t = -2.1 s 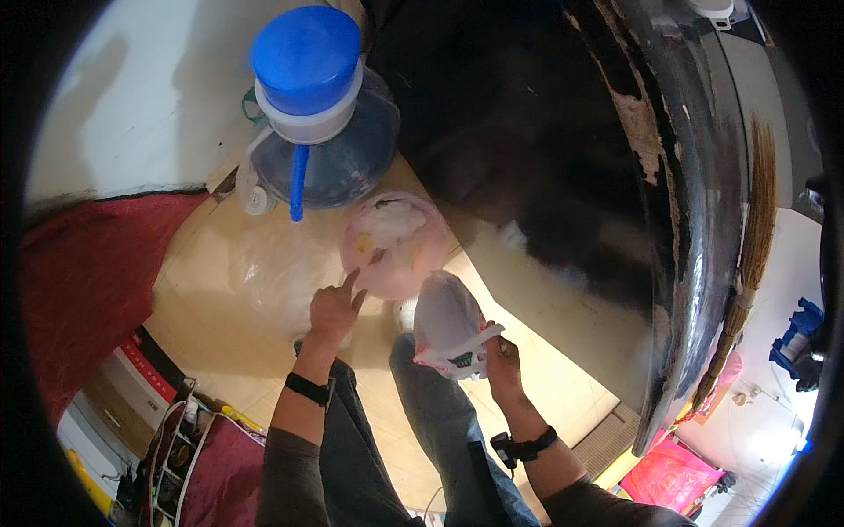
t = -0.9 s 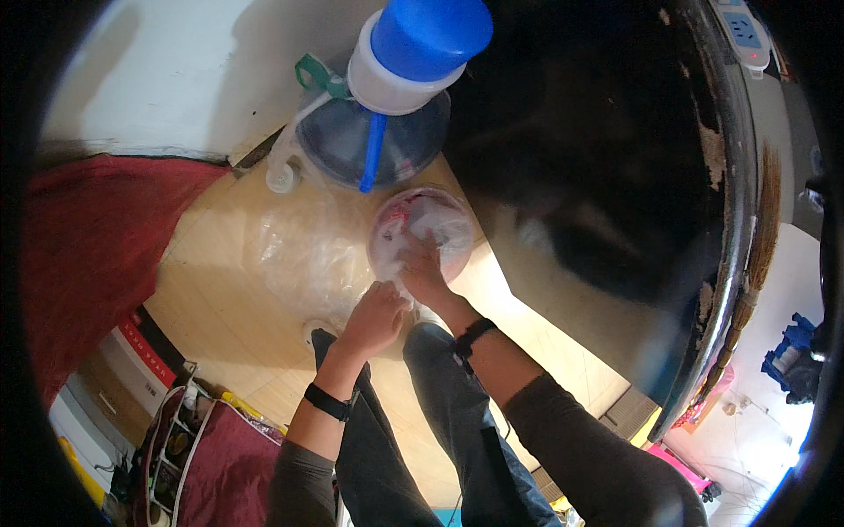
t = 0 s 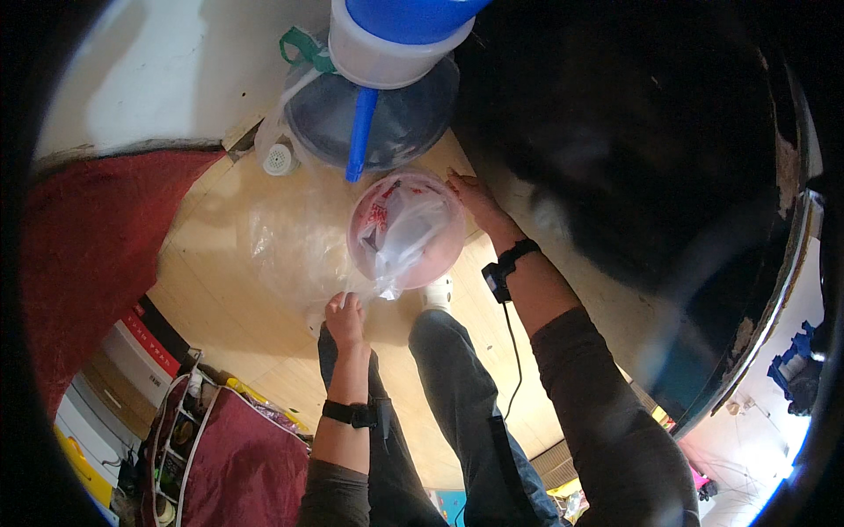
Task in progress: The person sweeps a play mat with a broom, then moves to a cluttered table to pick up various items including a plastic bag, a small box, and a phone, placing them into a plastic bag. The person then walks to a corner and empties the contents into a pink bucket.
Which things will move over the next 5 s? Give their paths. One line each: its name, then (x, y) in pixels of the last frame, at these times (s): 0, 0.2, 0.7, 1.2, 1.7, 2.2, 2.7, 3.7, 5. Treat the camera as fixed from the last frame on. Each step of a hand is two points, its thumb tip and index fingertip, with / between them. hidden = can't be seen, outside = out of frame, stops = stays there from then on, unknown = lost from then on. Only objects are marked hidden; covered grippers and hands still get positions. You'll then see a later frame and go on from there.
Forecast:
small white plastic bag with red print: (406, 224) (406, 224) (403, 235) (482, 315) (362, 397) (297, 314) (307, 281) hidden (307, 268)
translucent bin liner with trash: (404, 237) (403, 236) (403, 247) (475, 331) (362, 415) (299, 339) (308, 290) (272, 281) (306, 283)
pink plastic bucket: (407, 232) (407, 232) (407, 232) (407, 232) (407, 232) (426, 254) (437, 350) (311, 359) (438, 225)
left hand: (350, 289)/(345, 289) (351, 283)/(352, 293) (357, 300)/(359, 291) (460, 509)/(451, 437) outside/(304, 470) (287, 459)/(251, 398) (280, 344)/(272, 311) (255, 342)/(265, 342) (268, 347)/(266, 334)
right hand: (443, 176)/(440, 186) (441, 174)/(439, 181) (455, 233)/(456, 228) (615, 371)/(620, 363) (488, 400)/(487, 391) (439, 305)/(434, 297) (469, 377)/(484, 379) (248, 346)/(265, 310) (429, 287)/(432, 282)

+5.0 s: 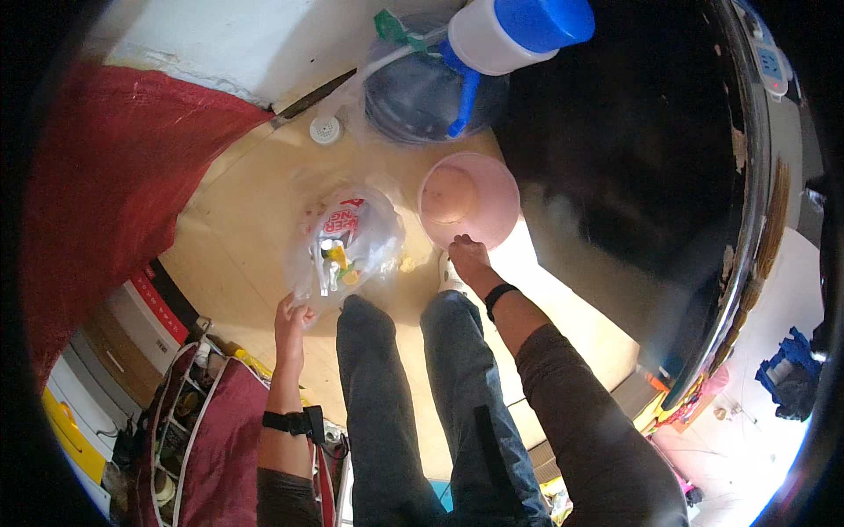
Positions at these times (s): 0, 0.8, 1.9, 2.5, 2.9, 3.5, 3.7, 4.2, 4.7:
small white plastic bag with red print: (346, 231) (344, 226) (328, 232) (329, 237) (330, 236) (336, 220) (336, 220) (354, 223) (346, 228)
translucent bin liner with trash: (346, 244) (337, 243) (323, 250) (331, 243) (333, 243) (338, 232) (339, 232) (351, 235) (347, 236)
yellow food scrap: (407, 263) (407, 263) (322, 260) hidden hidden hidden hidden hidden hidden
left hand: (302, 304)/(298, 293) (266, 301)/(269, 300) (323, 312)/(319, 302) (364, 283)/(361, 255) (350, 253)/(357, 259) (330, 252)/(336, 244) (334, 245)/(337, 240) (334, 280)/(328, 280) (347, 263)/(342, 265)
right hand: (456, 258)/(458, 254) (416, 272)/(424, 263) (363, 243)/(372, 240) (360, 277)/(351, 269) (360, 252)/(356, 246) (341, 226)/(338, 241) (340, 231)/(348, 242) (398, 203)/(397, 207) (388, 213)/(382, 219)

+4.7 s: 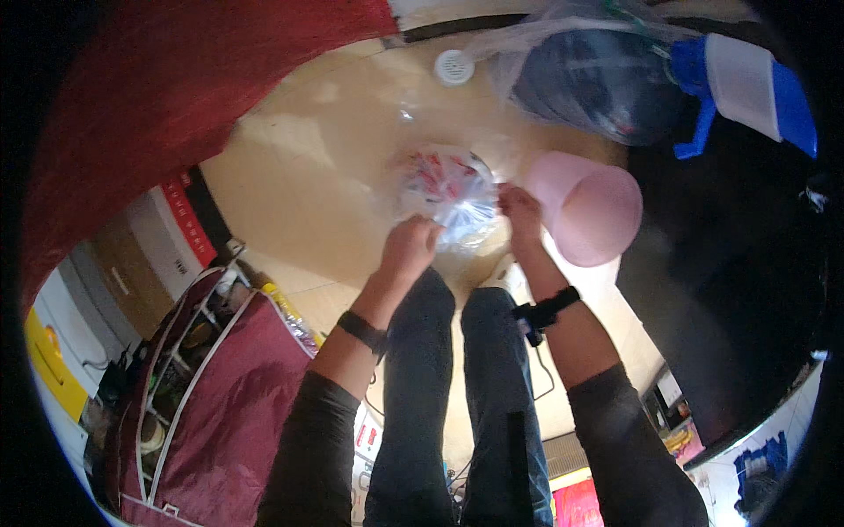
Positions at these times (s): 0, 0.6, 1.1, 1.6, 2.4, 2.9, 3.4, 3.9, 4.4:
small white plastic bag with red print: (448, 188) (384, 214) (325, 157) (402, 117) hidden hidden hidden hidden hidden
translucent bin liner with trash: (447, 198) (381, 225) (321, 169) (396, 123) stops
empty clear plastic bag: (433, 134) (433, 134) (443, 189) (547, 275) (719, 363) (689, 298) (668, 275) (588, 237) (599, 218)
left hand: (440, 230)/(432, 229) (330, 269)/(343, 265) (280, 194)/(292, 195) (377, 121)/(377, 125) (674, 267)/(677, 257) (639, 335)/(636, 323) (642, 341)/(632, 341) (565, 294)/(571, 275) (543, 190)/(542, 185)
right hand: (501, 187)/(490, 191) (453, 205)/(463, 181) (472, 190)/(473, 191) (525, 390)/(520, 369) (620, 439)/(623, 424) (595, 378)/(605, 342) (594, 297)/(610, 279) (537, 210)/(550, 188) (567, 229)/(582, 197)

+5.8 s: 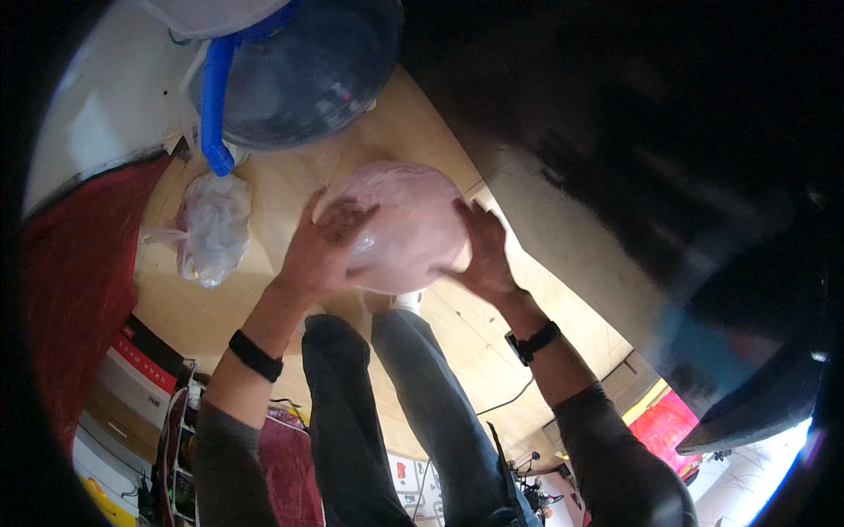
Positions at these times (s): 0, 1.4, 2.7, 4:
translucent bin liner with trash: (212, 227) (212, 227) (222, 225) (296, 396)
empty clear plastic bag: (400, 227) (406, 235) (447, 224) (447, 224)
left hand: (362, 253)/(369, 210) (357, 266)/(360, 246) (223, 247)/(198, 225) (278, 436)/(272, 407)
right hand: (444, 263)/(462, 216) (392, 238)/(396, 224) (340, 291)/(337, 259) (341, 421)/(340, 420)

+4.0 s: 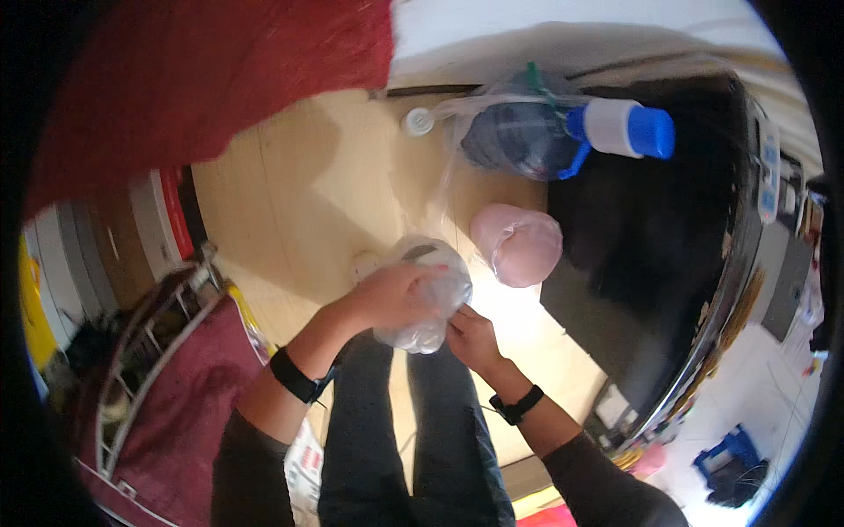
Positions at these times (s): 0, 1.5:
translucent bin liner with trash: (425, 292) (505, 420)
right hand: (447, 324)/(448, 323) (542, 460)/(536, 448)

